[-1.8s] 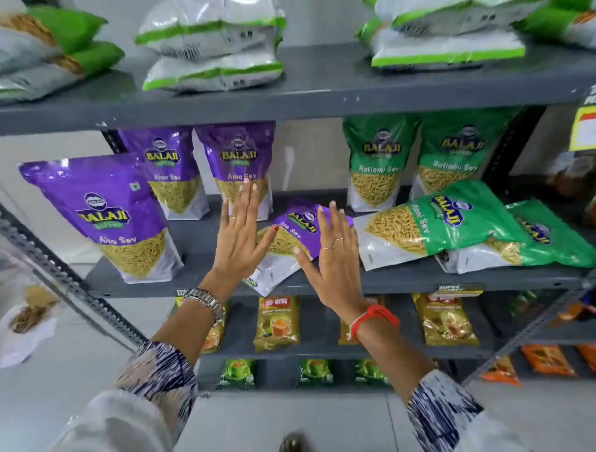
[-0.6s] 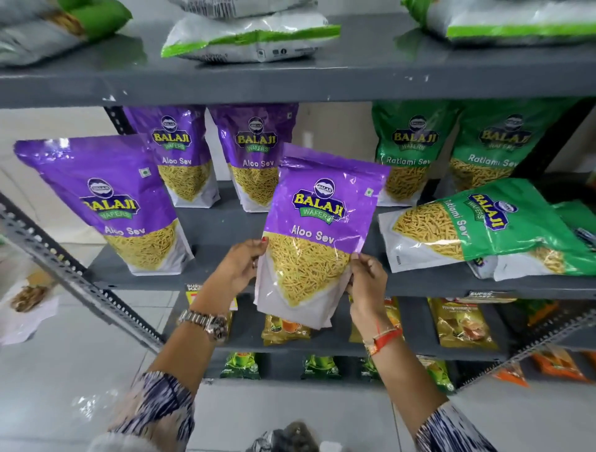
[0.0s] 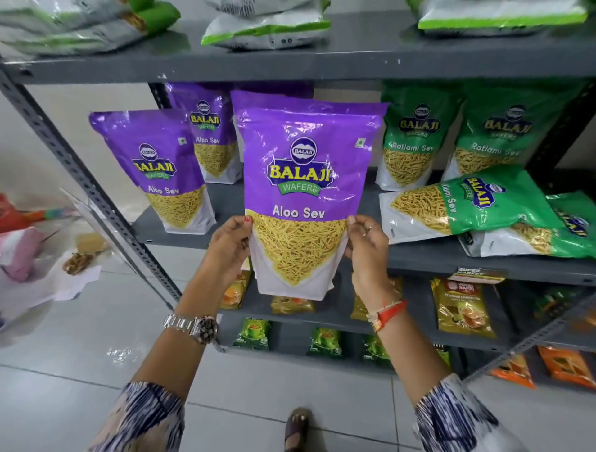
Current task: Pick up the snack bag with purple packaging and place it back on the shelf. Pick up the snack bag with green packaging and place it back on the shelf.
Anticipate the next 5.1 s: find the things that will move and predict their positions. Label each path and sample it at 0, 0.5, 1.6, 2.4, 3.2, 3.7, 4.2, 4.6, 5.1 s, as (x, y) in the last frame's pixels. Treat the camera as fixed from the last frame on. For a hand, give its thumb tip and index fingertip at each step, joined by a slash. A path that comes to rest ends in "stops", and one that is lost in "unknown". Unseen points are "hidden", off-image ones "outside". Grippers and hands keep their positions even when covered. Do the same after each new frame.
purple Aloo Sev snack bag: (300, 198) (264, 174) (253, 183) stops
green Ratlami Sev snack bag: (461, 205) (461, 205) (461, 205) (451, 213) (433, 204) (418, 171) (406, 176) stops
left hand: (250, 223)/(253, 226) (230, 198)/(231, 193) (334, 204)/(338, 199) (432, 190)/(433, 192) (374, 205)/(382, 202) (371, 179)/(380, 175) (362, 183)/(357, 180) (510, 196)/(504, 198) (513, 197)/(498, 204)
right hand: (348, 218)/(345, 219) (306, 183)/(301, 182) (418, 236)/(427, 232) (465, 241)/(471, 243) (489, 222)/(482, 220) (462, 181)/(460, 180) (450, 189)/(452, 183) (544, 240)/(556, 247) (553, 258)/(532, 260)

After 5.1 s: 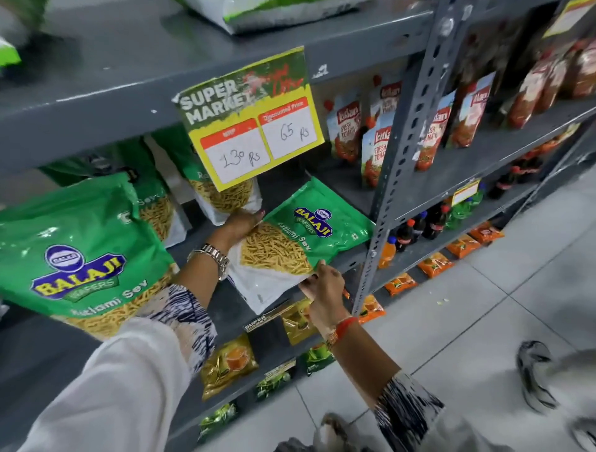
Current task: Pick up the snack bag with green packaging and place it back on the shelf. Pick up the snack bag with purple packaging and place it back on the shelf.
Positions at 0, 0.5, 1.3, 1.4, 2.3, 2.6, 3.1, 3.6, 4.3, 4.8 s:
green Ratlami Sev snack bag: (84, 270) (84, 270) (84, 270) (84, 270) (84, 270) (84, 270) (84, 270) (84, 285) (26, 326) outside
green Ratlami Sev snack bag: (296, 240) (294, 275) (261, 251) (256, 238) (267, 215) (272, 223) (273, 218) (273, 218) (273, 218) hidden
left hand: (266, 213)/(262, 220) (253, 266)/(257, 261) (204, 275)/(212, 263) (203, 256)/(210, 244) (241, 228)/(245, 226) (245, 242)/(252, 231) (167, 328)/(169, 320) (45, 309)/(76, 295) (68, 328)/(71, 313) outside
right hand: (319, 262)/(309, 268) (340, 277)/(341, 287) (316, 238)/(310, 253) (313, 218)/(306, 231) (304, 203)/(285, 203) (311, 210)/(291, 209) (272, 290)/(274, 287) (156, 272)/(160, 265) (173, 288)/(189, 281) outside

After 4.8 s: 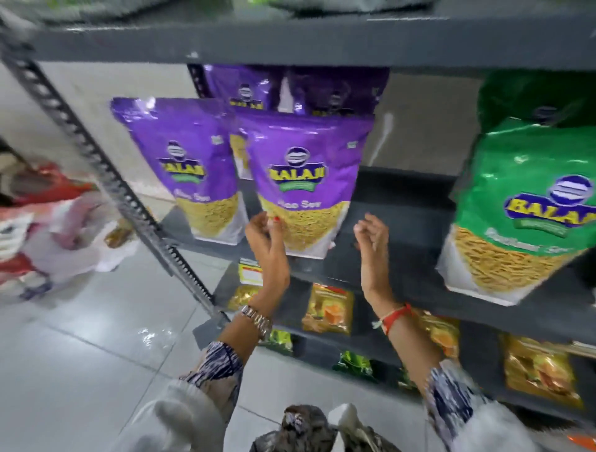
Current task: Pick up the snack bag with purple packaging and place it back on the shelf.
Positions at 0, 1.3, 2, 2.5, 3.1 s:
purple Aloo Sev snack bag: (300, 186) (306, 189) (310, 203) stops
purple Aloo Sev snack bag: (188, 173) (188, 173) (188, 173) (215, 173) (221, 174)
left hand: (278, 220)/(272, 216) (258, 214)/(268, 206) (195, 225)/(204, 224) (160, 184)/(155, 187) (170, 180)/(185, 188)
right hand: (354, 227)/(359, 216) (321, 207)/(321, 201) (300, 233)/(314, 223) (212, 221)/(242, 201) (212, 207)/(231, 193)

